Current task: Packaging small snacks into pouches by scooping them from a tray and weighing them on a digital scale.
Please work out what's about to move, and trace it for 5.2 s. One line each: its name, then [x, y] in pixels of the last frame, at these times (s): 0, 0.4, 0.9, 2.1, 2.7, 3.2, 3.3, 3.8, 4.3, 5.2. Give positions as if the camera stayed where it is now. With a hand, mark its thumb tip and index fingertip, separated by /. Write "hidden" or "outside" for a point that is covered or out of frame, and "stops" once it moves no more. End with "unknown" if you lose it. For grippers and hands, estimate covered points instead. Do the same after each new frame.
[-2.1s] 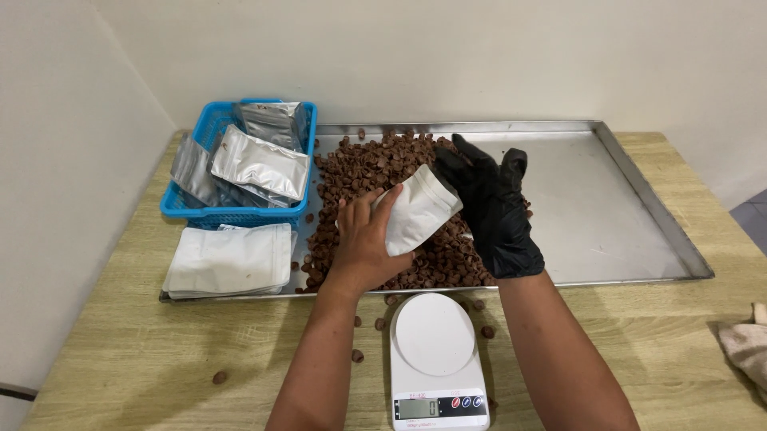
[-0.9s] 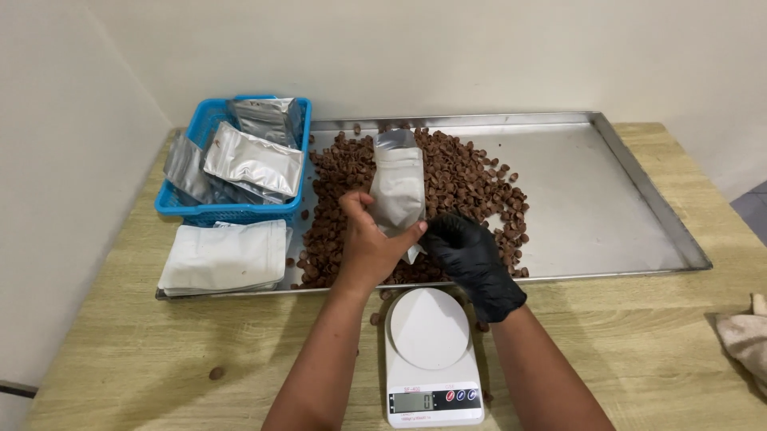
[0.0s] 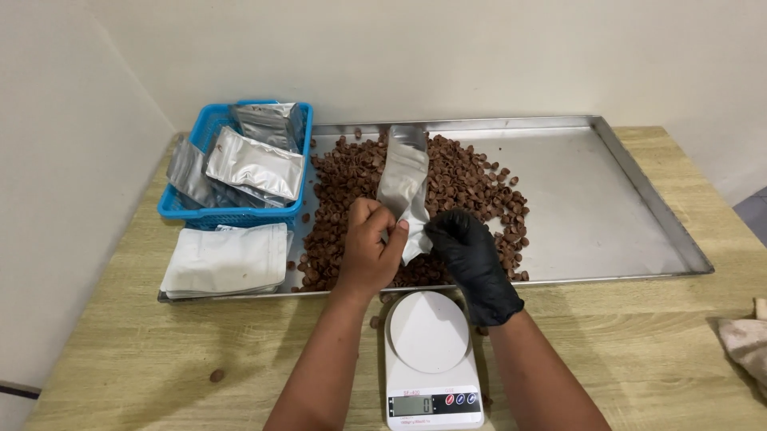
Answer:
white foil zip pouch: [405, 192] [405, 202] [420, 199] [406, 246] [409, 243] [399, 220] [397, 218] [406, 204] [404, 212] [411, 216]
left hand: [402, 219]/[388, 243] [414, 231]/[396, 250] [418, 236]/[398, 257] [367, 201]/[379, 212] [374, 200]/[389, 209] [353, 199]/[364, 202] [350, 198]/[361, 201] [359, 196]/[368, 201] [358, 201]/[370, 204] [369, 195]/[376, 206]
right hand: [423, 228]/[425, 223] [444, 221]/[444, 205] [448, 212]/[447, 211] [443, 219]/[440, 203] [426, 229]/[429, 210] [445, 229]/[450, 213] [450, 222]/[453, 209] [451, 216]/[441, 210] [435, 222]/[440, 220] [458, 221]/[458, 207]

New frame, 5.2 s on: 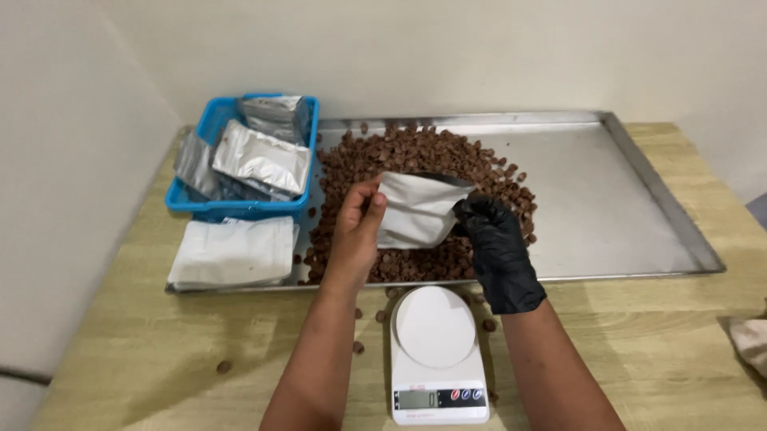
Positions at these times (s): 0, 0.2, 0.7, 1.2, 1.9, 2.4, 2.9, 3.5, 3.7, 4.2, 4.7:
white foil zip pouch: [418, 212] [410, 213] [400, 208] [386, 208] [386, 210] [384, 210] [386, 213] [388, 215] stops
handful of chocolate cereal: hidden hidden hidden hidden hidden hidden [464, 222] [481, 208] stops
left hand: [377, 190]/[383, 201] [389, 193]/[358, 168] [421, 209]/[354, 166] [432, 226]/[338, 175] [420, 228]/[360, 162] [418, 236]/[365, 176] [424, 232]/[388, 174] [424, 235]/[401, 182] [429, 238]/[405, 183] stops
right hand: [465, 217]/[465, 203] [452, 218]/[453, 203] [446, 214]/[444, 206] [443, 219]/[432, 210] [474, 232]/[482, 202] [439, 255]/[460, 215] [445, 226]/[451, 219] [497, 194]/[483, 186] [498, 194]/[481, 186] [490, 185]/[473, 179] [496, 187]/[484, 177]

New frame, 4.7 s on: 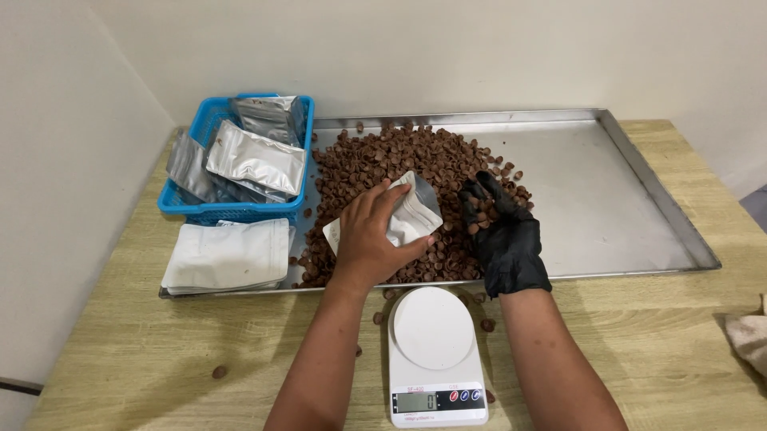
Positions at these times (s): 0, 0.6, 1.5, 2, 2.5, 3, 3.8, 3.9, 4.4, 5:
handful of chocolate cereal: [481, 210] [480, 204] [457, 190] hidden hidden hidden hidden hidden hidden hidden
handful of chocolate cereal: hidden hidden hidden hidden hidden hidden hidden hidden [464, 215] [479, 206]
left hand: [431, 241]/[408, 184] [432, 243]/[412, 187] [436, 247]/[416, 191] [436, 247]/[416, 190] [428, 232]/[377, 168] [431, 248]/[373, 166] [411, 251]/[389, 176] [413, 253]/[392, 178] [417, 254]/[401, 185] [418, 256]/[407, 189]
right hand: [496, 188]/[484, 178] [515, 177]/[487, 180] [511, 150]/[463, 150] [497, 149]/[449, 143] [503, 177]/[490, 165] [437, 270]/[462, 213] [441, 241]/[460, 209] [436, 244]/[455, 209] [453, 215]/[453, 211] [503, 180]/[491, 183]

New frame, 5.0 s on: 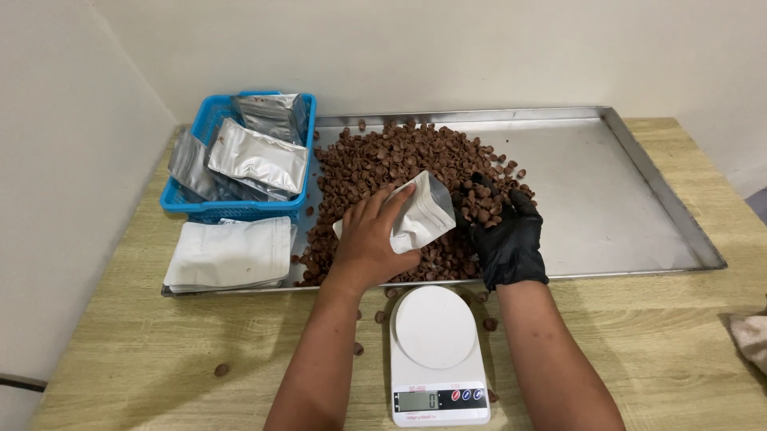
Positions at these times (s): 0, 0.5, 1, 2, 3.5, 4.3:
handful of chocolate cereal: [482, 204] [485, 204] [488, 205] [489, 205] [469, 193] hidden
right hand: [507, 178]/[495, 181] [505, 175]/[490, 172] [497, 174]/[490, 163] [513, 172]/[485, 168] [509, 138]/[467, 144] [546, 154]/[496, 134]

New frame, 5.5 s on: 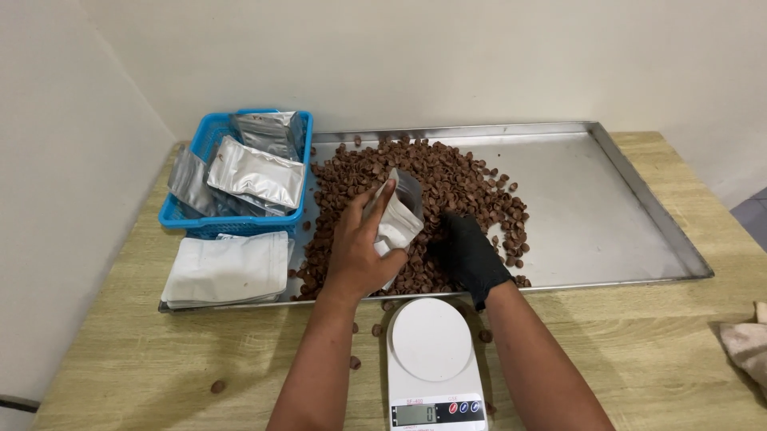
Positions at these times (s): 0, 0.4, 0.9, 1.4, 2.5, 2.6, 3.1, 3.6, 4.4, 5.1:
handful of chocolate cereal: hidden hidden [456, 224] [465, 220] [468, 209] [468, 208] [466, 204] [465, 206] [463, 208] [457, 210]
left hand: [399, 252]/[390, 181] [410, 260]/[392, 197] [414, 259]/[408, 205] [412, 259]/[410, 208] [416, 264]/[417, 212] stops
right hand: [411, 244]/[434, 213] [417, 252]/[430, 228] [439, 219]/[450, 203] [482, 185]/[453, 187] [511, 185]/[472, 172] [512, 185]/[473, 171] [510, 175]/[468, 160] [503, 192]/[481, 163] [513, 198]/[477, 169] [497, 180]/[466, 161]

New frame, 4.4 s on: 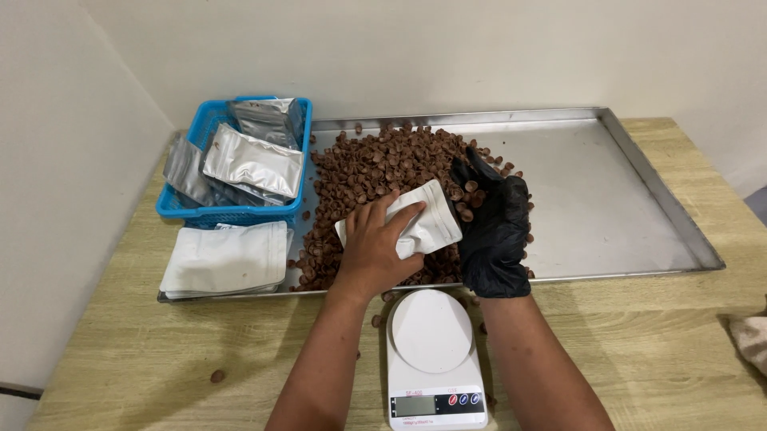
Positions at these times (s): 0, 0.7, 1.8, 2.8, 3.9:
white foil zip pouch: [406, 221] [406, 221] [410, 220] [421, 240] [427, 273]
left hand: [418, 256]/[421, 203] [418, 258]/[421, 204] [421, 257]/[418, 194] [436, 279]/[401, 182] [445, 326]/[398, 202]
right hand: [521, 189]/[483, 158] [505, 170]/[472, 151] [550, 188]/[482, 147] [486, 180]/[491, 176] [505, 190]/[507, 190]

